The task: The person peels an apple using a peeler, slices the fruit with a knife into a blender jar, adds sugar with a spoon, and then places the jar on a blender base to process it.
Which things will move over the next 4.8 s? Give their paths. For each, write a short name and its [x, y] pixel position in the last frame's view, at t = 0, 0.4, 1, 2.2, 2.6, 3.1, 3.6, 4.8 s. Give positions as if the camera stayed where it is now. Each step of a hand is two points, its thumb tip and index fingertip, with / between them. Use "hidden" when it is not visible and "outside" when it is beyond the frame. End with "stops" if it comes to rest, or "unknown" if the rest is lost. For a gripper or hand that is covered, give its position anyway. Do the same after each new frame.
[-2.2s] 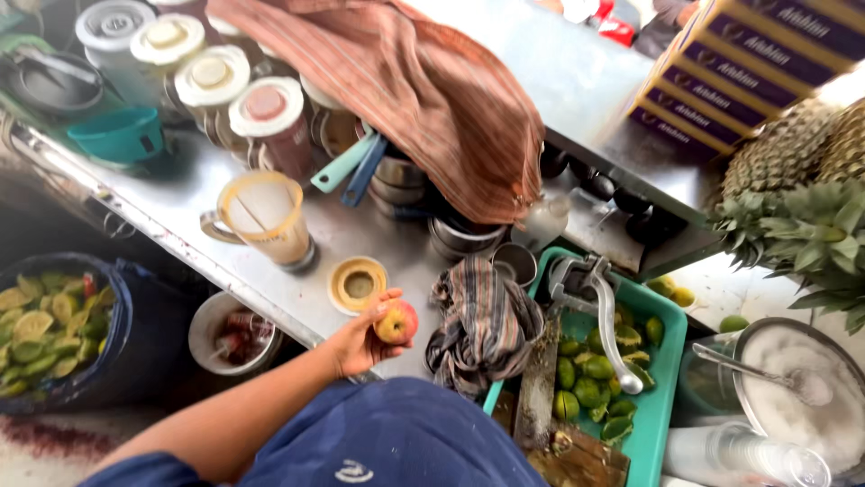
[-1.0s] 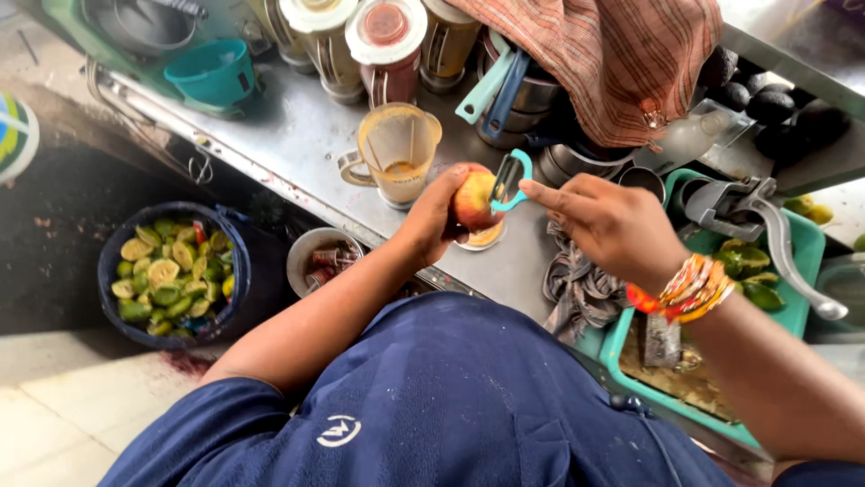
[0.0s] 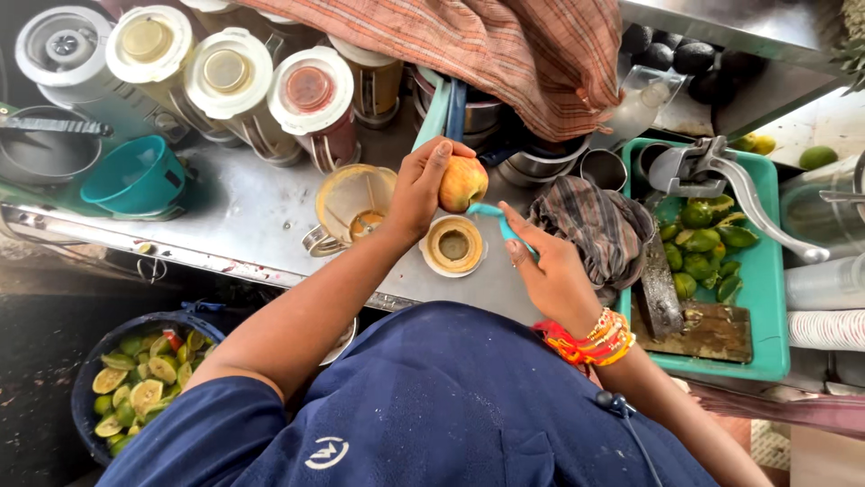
apple: [462, 184] [454, 184] [459, 171] [446, 158] [439, 170] [438, 159] [429, 154] [450, 162]
teal peeler: [500, 221] [493, 186] [499, 182] [510, 197] [501, 232] [491, 192] [487, 199] [498, 177]
left hand: [444, 143]/[468, 158] [448, 144]/[467, 163] [434, 132]/[459, 143] [415, 136]/[441, 138] [412, 157]/[424, 149] [445, 148]/[447, 129] [413, 136]/[426, 122] [454, 146]/[457, 138]
right hand: [510, 245]/[503, 201] [535, 215]/[491, 181] [511, 218]/[513, 167] [534, 204]/[478, 211] [514, 244]/[509, 208] [519, 220]/[491, 184] [508, 221]/[492, 187] [523, 223]/[504, 180]

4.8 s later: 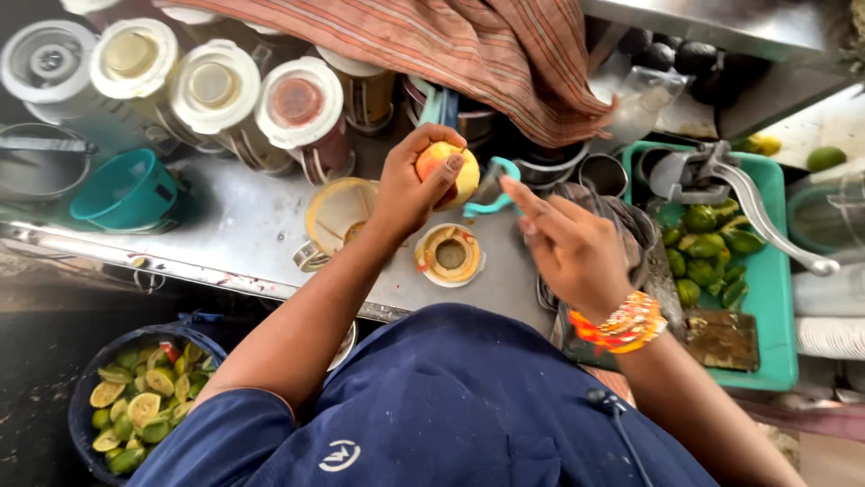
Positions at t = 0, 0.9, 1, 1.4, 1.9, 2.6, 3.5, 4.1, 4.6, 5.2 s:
apple: [449, 173] [437, 158] [420, 146] [441, 174] [442, 182] [433, 173] [432, 179] [429, 157] [423, 166] [406, 151]
teal peeler: [497, 189] [470, 172] [449, 205] [483, 234] [485, 192] [453, 195] [497, 215] [464, 204] [449, 194] [455, 215]
left hand: [453, 158]/[456, 149] [402, 126]/[427, 123] [380, 123]/[418, 124] [417, 136]/[438, 138] [447, 161]/[453, 155] [398, 145]/[418, 145] [429, 152]/[438, 149] [417, 137]/[419, 128] [388, 138]/[395, 138] [363, 128]/[403, 128]
right hand: [523, 235]/[503, 192] [489, 220]/[482, 180] [474, 234]/[464, 201] [510, 253]/[494, 221] [521, 236]/[501, 189] [471, 247]/[468, 186] [525, 239]/[496, 193] [500, 235]/[482, 187] [472, 238]/[462, 177] [462, 244]/[457, 196]

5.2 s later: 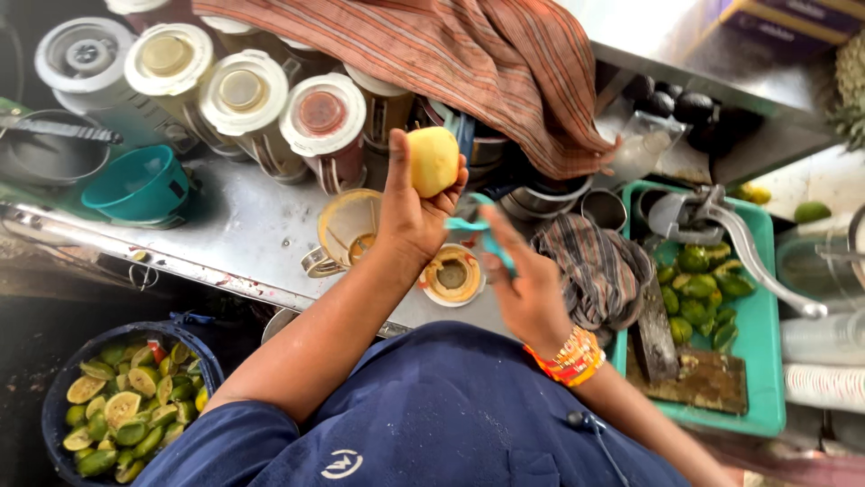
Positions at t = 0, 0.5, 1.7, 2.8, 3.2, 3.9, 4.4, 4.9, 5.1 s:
apple: [431, 161] [441, 166] [460, 190] [448, 165] [447, 179] [447, 211] [449, 225] [447, 217] [440, 209]
teal peeler: [478, 223] [460, 222] [515, 210] [486, 191] [500, 183] [525, 275] [513, 251] [484, 268] [494, 224]
left hand: [394, 135]/[430, 140] [430, 147]/[426, 133] [464, 175]/[471, 167] [451, 152]/[435, 131] [434, 155]/[434, 139] [415, 182]/[455, 195] [426, 200]/[452, 208] [437, 192]/[450, 193] [449, 190]/[450, 185]
right hand: [482, 251]/[483, 205] [487, 252]/[482, 199] [543, 263]/[519, 231] [499, 248]/[491, 198] [516, 236]/[516, 178] [530, 294]/[529, 259] [523, 278]/[521, 232] [512, 283]/[491, 246] [517, 271]/[500, 226]

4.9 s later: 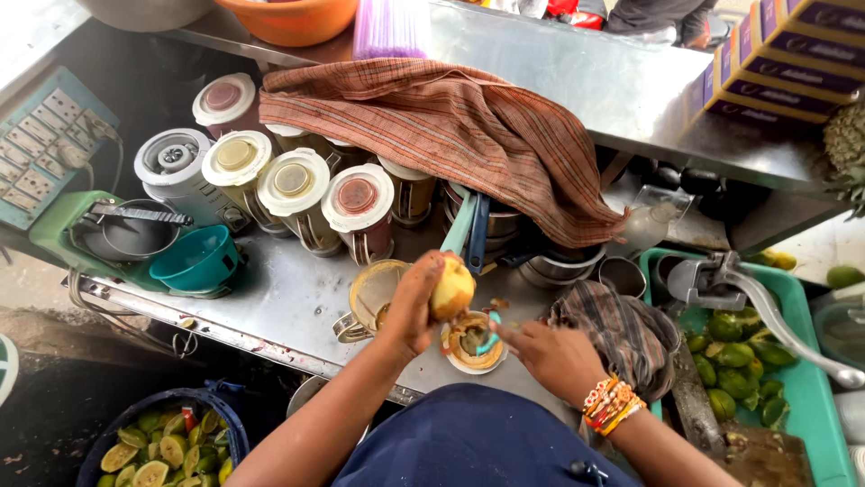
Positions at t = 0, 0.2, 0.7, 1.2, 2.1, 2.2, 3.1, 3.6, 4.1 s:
apple: [451, 287] [445, 279] [452, 258] [434, 243] [435, 246] [445, 254] [450, 259] [444, 256] [434, 248]
teal peeler: [488, 334] [493, 292] [483, 277] [459, 281] [485, 318] [497, 277] [479, 275] [488, 300] [458, 293]
left hand: [442, 264]/[453, 266] [453, 262]/[453, 258] [445, 246]/[443, 234] [429, 237]/[421, 221] [409, 233]/[431, 225] [424, 237]/[438, 228] [456, 249]/[458, 238] [441, 240]/[443, 228] [410, 226]/[428, 216]
right hand: [515, 348]/[493, 313] [517, 336]/[499, 294] [499, 316]/[492, 271] [488, 311]/[481, 267] [503, 321]/[492, 277] [509, 312]/[499, 265] [518, 313]/[505, 278] [507, 322]/[486, 281] [493, 332]/[480, 280]

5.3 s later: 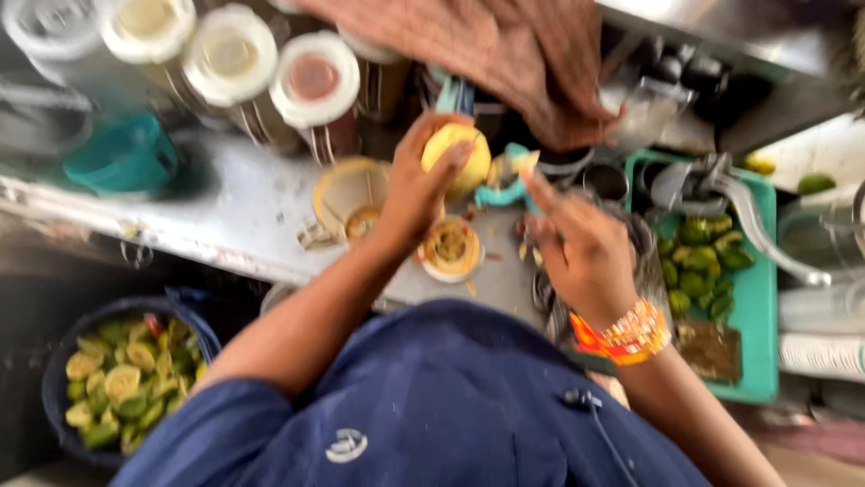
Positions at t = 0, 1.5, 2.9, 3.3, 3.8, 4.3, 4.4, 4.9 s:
apple: [457, 158] [439, 141] [452, 123] [449, 143] [444, 131] [436, 144] [434, 145] [443, 150]
teal peeler: [507, 183] [466, 212] [475, 199] [469, 187] [463, 195] [474, 198] [502, 164] [488, 174]
left hand: [464, 147]/[466, 129] [409, 115]/[434, 101] [434, 99]/[446, 92] [434, 115]/[446, 103] [410, 105]/[424, 97] [420, 115]/[414, 114] [429, 120]/[419, 116] [418, 117]/[425, 118]
right hand: [529, 226]/[528, 189] [486, 250]/[479, 194] [499, 231]/[495, 173] [498, 220]/[493, 155] [488, 224]/[483, 160] [491, 231]/[484, 175] [513, 215]/[508, 155] [503, 212]/[502, 154]

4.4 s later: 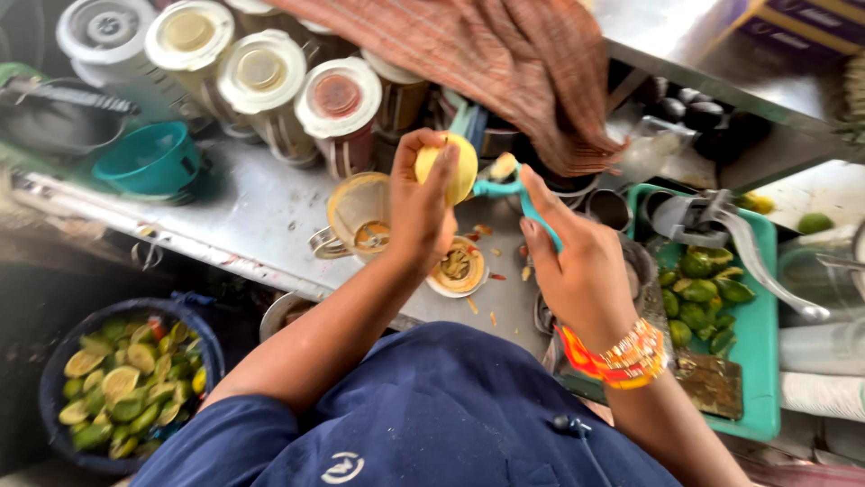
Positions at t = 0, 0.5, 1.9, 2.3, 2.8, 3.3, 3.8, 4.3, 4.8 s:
apple: [449, 169] [457, 174] [460, 180] [456, 176] [451, 173] [458, 168] [457, 183] [475, 267] [546, 293]
teal peeler: [511, 188] [499, 196] [502, 207] [467, 224] [488, 195] [472, 220] [548, 230] [572, 303] [647, 273]
left hand: [446, 146]/[436, 142] [436, 143]/[441, 144] [443, 153]/[449, 152] [426, 148]/[445, 158] [425, 140]/[443, 144] [420, 138]/[443, 142] [437, 170]/[454, 170] [463, 238]/[478, 244] [552, 281]/[549, 269]
right hand: [519, 236]/[517, 180] [510, 232]/[512, 179] [507, 249]/[509, 196] [483, 262]/[489, 205] [502, 238]/[509, 184] [487, 249]/[496, 200] [525, 265]/[537, 242] [561, 331]/[588, 303] [659, 373]/[658, 359]

